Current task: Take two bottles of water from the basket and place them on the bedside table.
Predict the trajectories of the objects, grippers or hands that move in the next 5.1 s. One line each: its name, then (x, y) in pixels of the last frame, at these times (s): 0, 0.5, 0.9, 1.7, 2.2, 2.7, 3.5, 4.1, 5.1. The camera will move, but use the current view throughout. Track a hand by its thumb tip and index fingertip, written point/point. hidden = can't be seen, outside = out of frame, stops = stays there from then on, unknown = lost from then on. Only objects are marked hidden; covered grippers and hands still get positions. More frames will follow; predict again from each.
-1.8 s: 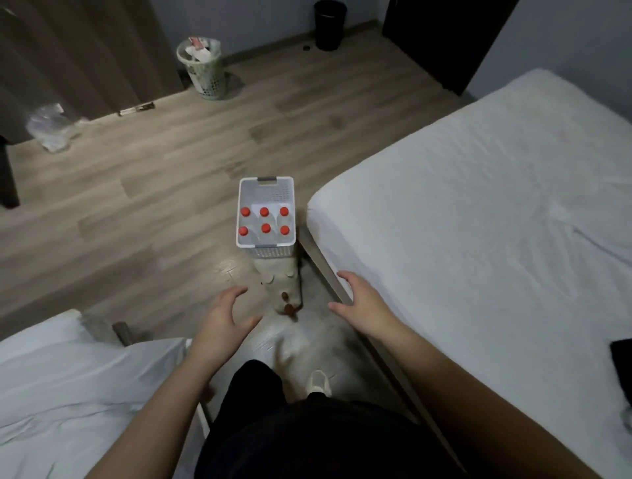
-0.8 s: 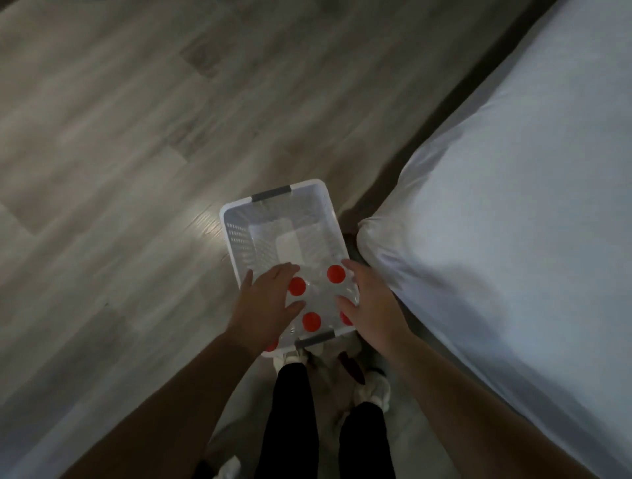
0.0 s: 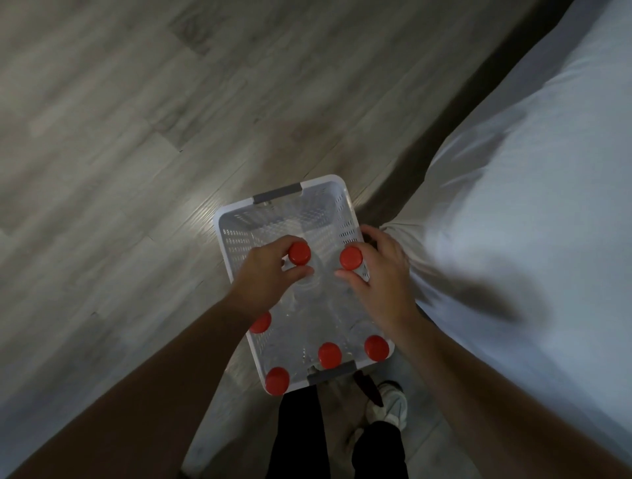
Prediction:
left hand: (312, 269)/(309, 244) (316, 261)/(313, 240) (319, 257)/(315, 223) unknown
right hand: (333, 271)/(349, 244) (332, 261)/(345, 233) (342, 251)/(350, 225) unknown

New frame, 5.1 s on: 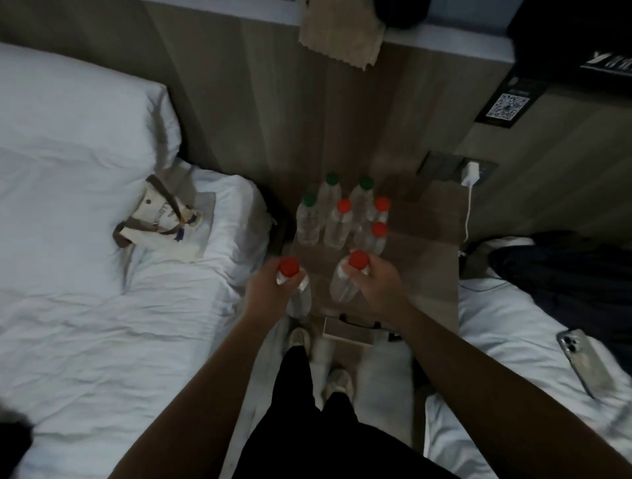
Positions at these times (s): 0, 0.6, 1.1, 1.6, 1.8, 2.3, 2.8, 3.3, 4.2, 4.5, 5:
clear water bottle with red cap: (296, 289) (302, 248) (307, 243) stops
clear water bottle with red cap: (348, 279) (341, 259) (346, 251) (348, 250) (345, 248) stops
left hand: (303, 273)/(295, 264) (308, 247)/(306, 232) (314, 240)/(312, 224) (316, 240)/(306, 224) (310, 247)/(296, 231) (288, 361)/(259, 347) outside outside unknown
right hand: (345, 264)/(346, 259) (331, 243)/(337, 234) (338, 233)/(339, 228) (338, 234)/(348, 219) (341, 243)/(349, 220) (362, 309)/(364, 279) (308, 411)/(287, 370) outside outside unknown

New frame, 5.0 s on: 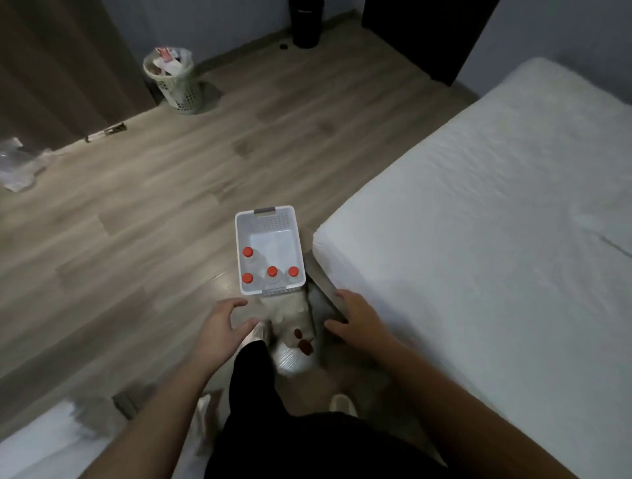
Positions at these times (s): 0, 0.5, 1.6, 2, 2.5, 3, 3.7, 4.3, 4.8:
clear water bottle with red cap: (252, 259) (252, 259) (266, 250) (261, 239) (251, 216) (326, 274) outside outside outside
clear water bottle with red cap: (292, 276) (292, 276) (290, 271) (291, 260) (294, 242) (393, 344) outside outside outside
left hand: (255, 322)/(246, 305) (248, 256)/(246, 240) (269, 245)/(271, 235) (261, 235)/(265, 225) (252, 210)/(255, 199) (332, 242)/(343, 231) outside outside outside
right hand: (324, 321)/(333, 294) (282, 277)/(295, 267) (284, 263)/(294, 260) (286, 255)/(295, 249) (294, 239)/(306, 223) (448, 353)/(458, 343) outside outside unknown

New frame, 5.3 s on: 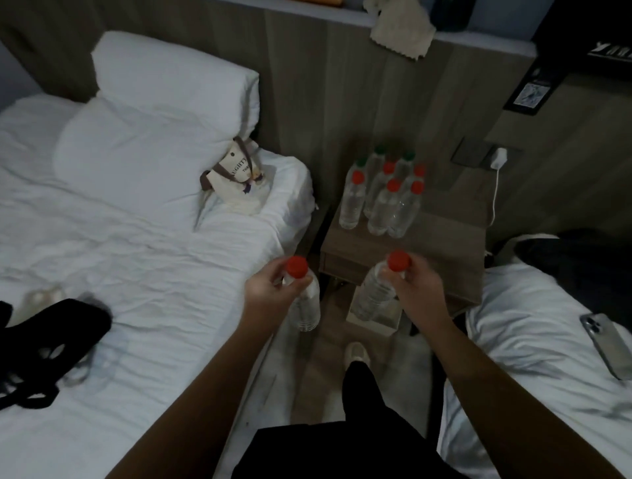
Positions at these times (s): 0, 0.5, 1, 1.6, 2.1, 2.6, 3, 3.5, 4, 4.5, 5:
clear water bottle with red cap: (302, 295) (354, 230) (356, 216) stops
clear water bottle with red cap: (378, 289) (399, 235) (398, 222) stops
left hand: (307, 279)/(299, 263) (363, 214)/(354, 203) (367, 206)/(362, 197) (371, 210)/(354, 199) (332, 301)/(305, 288) outside outside outside unknown
right hand: (382, 269)/(390, 258) (399, 216)/(403, 208) (398, 206)/(400, 201) (401, 205)/(408, 198) (374, 278)/(376, 254) (303, 452)/(280, 413) outside outside unknown

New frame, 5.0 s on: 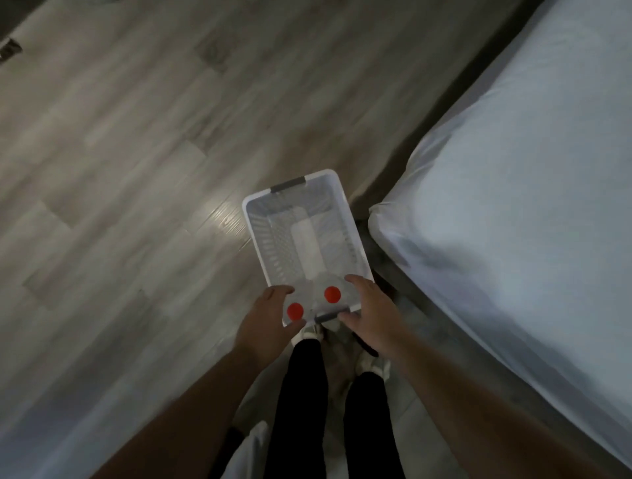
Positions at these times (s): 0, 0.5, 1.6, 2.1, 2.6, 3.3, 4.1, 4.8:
clear water bottle with red cap: (297, 307) (296, 298) (359, 369) outside hidden hidden hidden outside
clear water bottle with red cap: (329, 293) (326, 292) (499, 431) outside hidden hidden hidden outside
left hand: (306, 318)/(294, 288) (302, 297)/(299, 276) (403, 393)/(369, 333) unknown
right hand: (335, 312)/(344, 275) (324, 298)/(321, 274) (513, 470)/(567, 439) unknown

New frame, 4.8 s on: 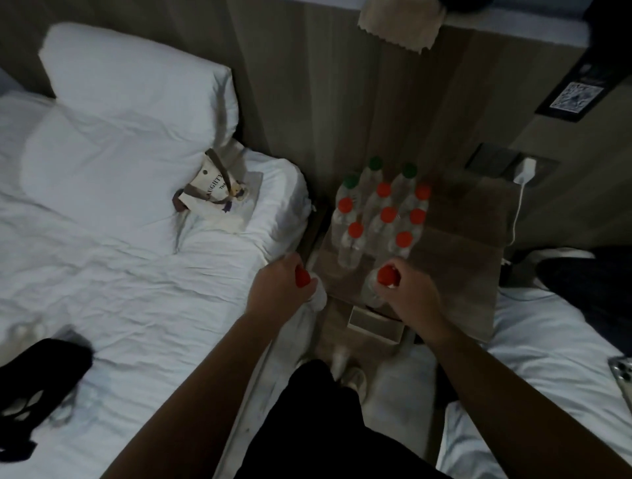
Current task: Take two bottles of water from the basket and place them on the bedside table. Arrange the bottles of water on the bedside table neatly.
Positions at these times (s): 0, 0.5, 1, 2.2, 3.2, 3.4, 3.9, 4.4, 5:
clear water bottle with red cap: (311, 289) (330, 245) (330, 237) (336, 225) stops
clear water bottle with red cap: (378, 285) (375, 260) (370, 253) (377, 236) stops
clear water bottle with green cap: (370, 180) (370, 180) (370, 180) (375, 171) (372, 142) (371, 144) (374, 136) stops
clear water bottle with green cap: (401, 187) (401, 187) (401, 187) (402, 176) (392, 147) (392, 147) stops
left hand: (315, 279)/(301, 271) (335, 243)/(325, 234) (339, 244)/(332, 226) (377, 172)/(380, 159) (375, 139)/(372, 130) (373, 142)/(368, 132) (362, 172)/(362, 155) (356, 193)/(357, 180) (364, 183)/(359, 178)
right hand: (370, 281)/(381, 272) (371, 261)/(376, 252) (368, 255)/(372, 241) (400, 174)/(405, 166) (390, 142)/(396, 135) (389, 142)/(396, 134) (390, 169)/(395, 160) (376, 189)/(377, 176) (375, 191)/(378, 184)

